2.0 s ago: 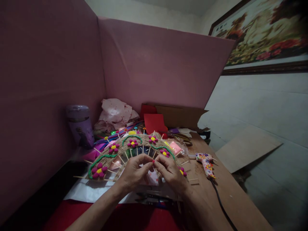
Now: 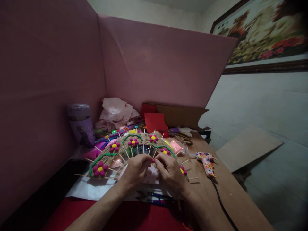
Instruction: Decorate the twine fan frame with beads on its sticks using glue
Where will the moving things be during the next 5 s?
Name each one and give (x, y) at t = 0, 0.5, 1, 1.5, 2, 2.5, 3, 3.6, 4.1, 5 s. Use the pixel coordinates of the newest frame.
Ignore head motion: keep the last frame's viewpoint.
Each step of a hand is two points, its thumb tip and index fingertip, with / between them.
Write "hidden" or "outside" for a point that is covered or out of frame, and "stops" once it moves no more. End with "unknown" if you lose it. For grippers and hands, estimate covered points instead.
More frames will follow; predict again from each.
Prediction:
left hand: (152, 162)/(154, 164) (153, 158)/(151, 163) (152, 158)/(149, 162) (155, 160)/(153, 166) (155, 161)/(152, 165) (156, 161)/(154, 165) (154, 161)/(155, 165) (149, 162)/(152, 164) (144, 168)/(147, 166) (149, 176)/(148, 171)
right hand: (156, 160)/(155, 166) (154, 162)/(153, 168) (155, 157)/(154, 158) (154, 161)/(157, 163) (154, 162)/(154, 163) (154, 163)/(154, 163) (157, 163)/(154, 162) (154, 164)/(150, 167) (153, 165)/(149, 169) (153, 168)/(152, 173)

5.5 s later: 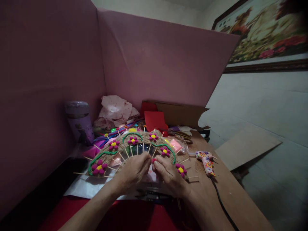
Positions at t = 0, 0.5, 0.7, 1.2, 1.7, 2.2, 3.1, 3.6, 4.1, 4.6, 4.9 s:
small red bead: (154, 160) (157, 155) (155, 157) (153, 164) (154, 164) (154, 160) stops
left hand: (150, 161)/(148, 167) (158, 173)/(148, 180) (150, 160)/(151, 161) (148, 170)/(149, 171) (150, 169)/(151, 173) (150, 161)/(148, 169) (152, 156)/(151, 162) (151, 160)/(153, 161) (150, 160)/(152, 164) stops
right hand: (155, 161)/(155, 172) (157, 156)/(161, 166) (156, 158)/(159, 168) (154, 168)/(154, 174) (155, 167)/(153, 174) (154, 162)/(156, 172) (153, 161)/(153, 170) (154, 163)/(153, 168) (153, 161)/(153, 168) stops

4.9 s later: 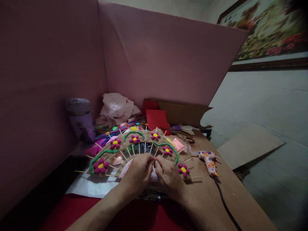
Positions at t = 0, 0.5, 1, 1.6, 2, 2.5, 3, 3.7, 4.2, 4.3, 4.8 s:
small red bead: (155, 158) (156, 159) (157, 157) (155, 158) (155, 158) (154, 157) (154, 159) (154, 157) (138, 142) (138, 142) (149, 152)
left hand: (152, 162)/(155, 165) (154, 162)/(157, 165) (159, 158)/(158, 158) (158, 158)/(155, 160) (157, 158)/(155, 160) (155, 155)/(154, 161) (154, 157)/(154, 166) (156, 158)/(154, 161) (137, 141)/(136, 142) (140, 144)/(137, 143) (150, 154)/(148, 151)
right hand: (157, 163)/(156, 170) (156, 161)/(157, 170) (157, 158)/(157, 169) (156, 159)/(156, 170) (156, 159)/(155, 170) (160, 155)/(158, 166) (157, 160)/(154, 159) (159, 161)/(153, 148) (202, 168)/(197, 173) (221, 164)/(216, 166) (203, 160)/(210, 157)

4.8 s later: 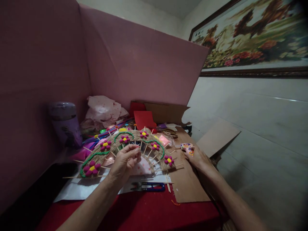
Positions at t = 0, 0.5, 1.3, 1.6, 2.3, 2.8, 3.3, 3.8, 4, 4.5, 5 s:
small red bead: (140, 149) (143, 152) (145, 154) (144, 153) (145, 155) stops
floral-patterned hot glue gun: (188, 150) (200, 143) (171, 162) (170, 163) (168, 165) stops
left hand: (140, 149)/(138, 148) (143, 153)/(142, 152) (147, 155)/(145, 153) (146, 154)/(146, 155) (147, 155)/(147, 156) stops
right hand: (185, 151)/(190, 149) (201, 146)/(198, 148) (169, 170)/(162, 174) (169, 172)/(160, 176) (165, 173)/(159, 178) (164, 173)/(161, 181) (163, 174)/(162, 182) (163, 175)/(163, 185) (162, 175)/(164, 186) (163, 174)/(163, 183) (163, 176)/(160, 179)

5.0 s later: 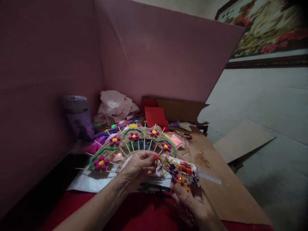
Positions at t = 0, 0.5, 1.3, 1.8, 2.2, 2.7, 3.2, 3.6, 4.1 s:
floral-patterned hot glue gun: (182, 173) (182, 173) (183, 178) (180, 182) (171, 185) (170, 190) (188, 178) (201, 169) (206, 162)
right hand: (174, 184)/(171, 185) (174, 186)/(166, 181) (175, 187)/(167, 174) (170, 195)/(167, 181) (166, 192)/(164, 184) (172, 197)/(167, 186) unknown

